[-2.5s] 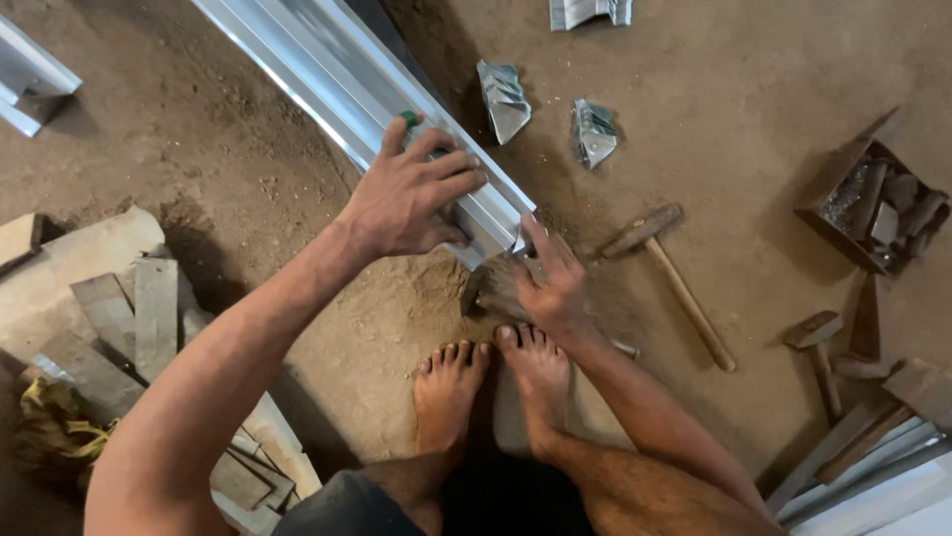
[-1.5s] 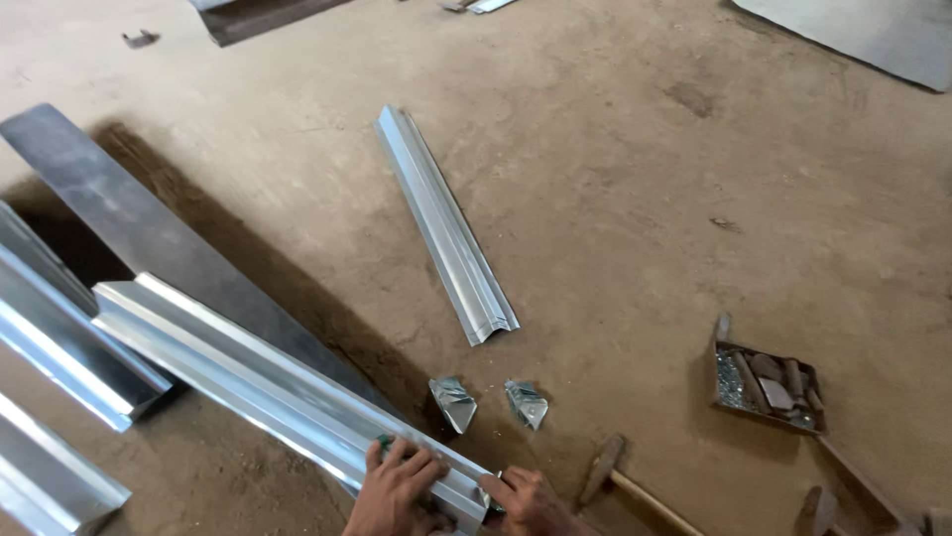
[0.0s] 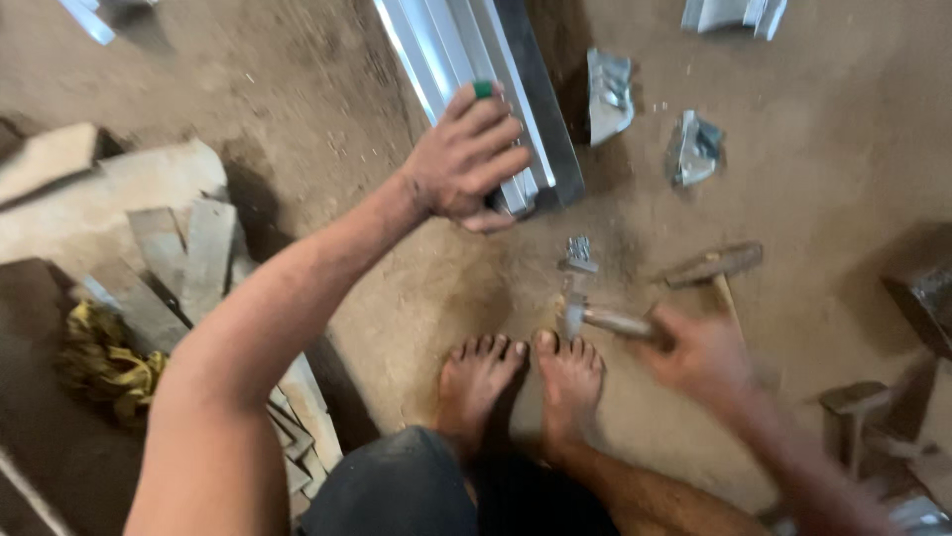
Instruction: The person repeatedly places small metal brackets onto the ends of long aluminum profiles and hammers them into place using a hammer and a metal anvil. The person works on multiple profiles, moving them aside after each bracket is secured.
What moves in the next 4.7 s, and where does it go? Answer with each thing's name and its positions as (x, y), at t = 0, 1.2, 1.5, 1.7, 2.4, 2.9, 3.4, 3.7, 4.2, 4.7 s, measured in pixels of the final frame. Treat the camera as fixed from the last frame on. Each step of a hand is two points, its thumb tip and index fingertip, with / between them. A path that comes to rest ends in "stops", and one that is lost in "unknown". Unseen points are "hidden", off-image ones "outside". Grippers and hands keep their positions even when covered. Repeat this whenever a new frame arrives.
long aluminum profile: (454, 67) (464, 138) (464, 136) (467, 141) (477, 145) (430, 161) (467, 144) (469, 134) (474, 131) (470, 124)
hammer with light wooden handle: (724, 295) (724, 295) (724, 295) (724, 295) (724, 295) (724, 295) (731, 304) (688, 319) (613, 314) (626, 309)
hammer with dark head and dark brown handle: (607, 319) (575, 333) stops
left hand: (527, 214)/(511, 153) (529, 266)/(518, 234) (527, 267)/(519, 215) (534, 257)/(510, 177) (538, 249)/(508, 169) (503, 268)/(466, 176) (527, 247)/(494, 159) (536, 240)/(506, 159) stops
right hand: (631, 348)/(648, 319) (554, 308)/(565, 259) (517, 248)/(514, 247) (531, 250)/(530, 236) (610, 255)/(611, 249) (531, 225)/(527, 211) (725, 336)/(759, 327) (693, 367)/(704, 354) (614, 327)/(625, 312) (634, 332)/(637, 315)

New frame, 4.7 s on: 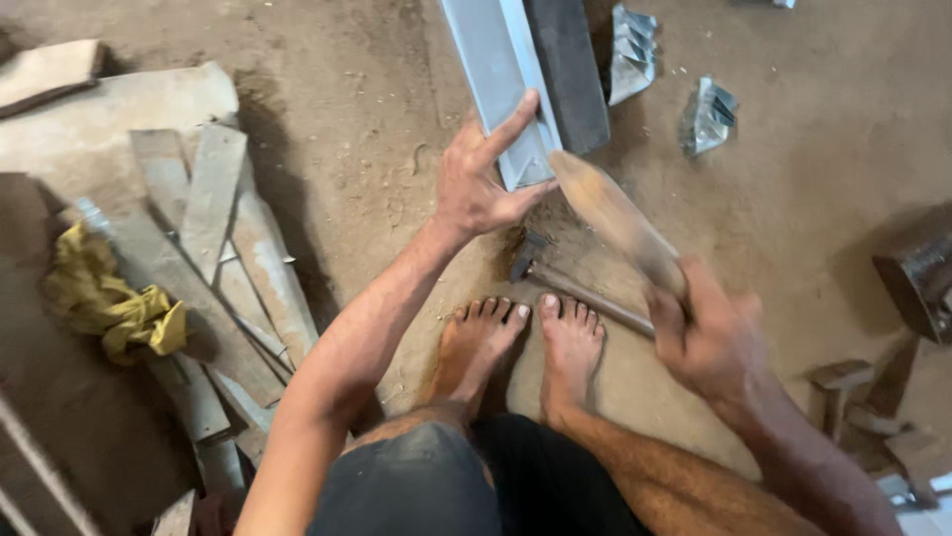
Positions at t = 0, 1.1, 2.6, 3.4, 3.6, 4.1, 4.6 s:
long aluminum profile: (495, 63) (499, 60) (505, 63) (546, 53) (553, 62) (553, 68) (600, 81)
hammer with light wooden handle: (640, 250) (620, 243) (688, 294) (711, 306) stops
left hand: (549, 187)/(535, 95) (549, 185)/(535, 92) (547, 168)/(545, 71) (528, 106)/(560, 36) (523, 111)/(558, 36) (535, 111)/(552, 44) unknown
right hand: (643, 278)/(645, 264) (628, 282)/(633, 269) (681, 313)/(697, 292) (613, 208)/(619, 197) (595, 195)/(594, 183) (596, 157)/(629, 117) (606, 102)/(600, 87)

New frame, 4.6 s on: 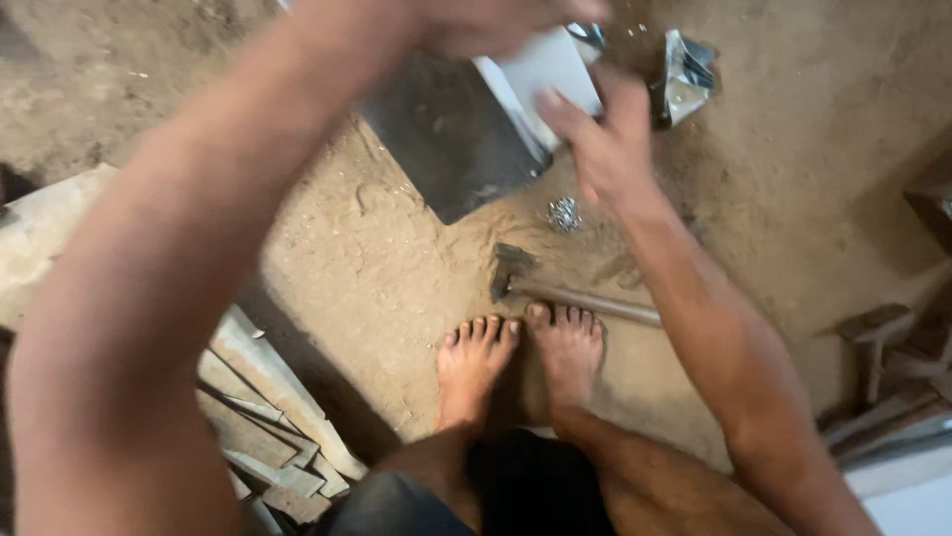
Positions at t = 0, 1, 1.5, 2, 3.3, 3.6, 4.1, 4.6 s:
long aluminum profile: (535, 71) (573, 109) (512, 92) (493, 69) (497, 64) (476, 27) (477, 36) outside
hammer with light wooden handle: (706, 301) (706, 301) (697, 298) (653, 278) (677, 255) (832, 448) (853, 380) (758, 273)
right hand: (545, 99)/(539, 75) (624, 216)/(649, 180) (704, 359)/(730, 337) (664, 310)/(675, 290) (667, 301)/(686, 289) (714, 349)/(679, 343) (653, 285)/(659, 285) (608, 293)/(631, 282)

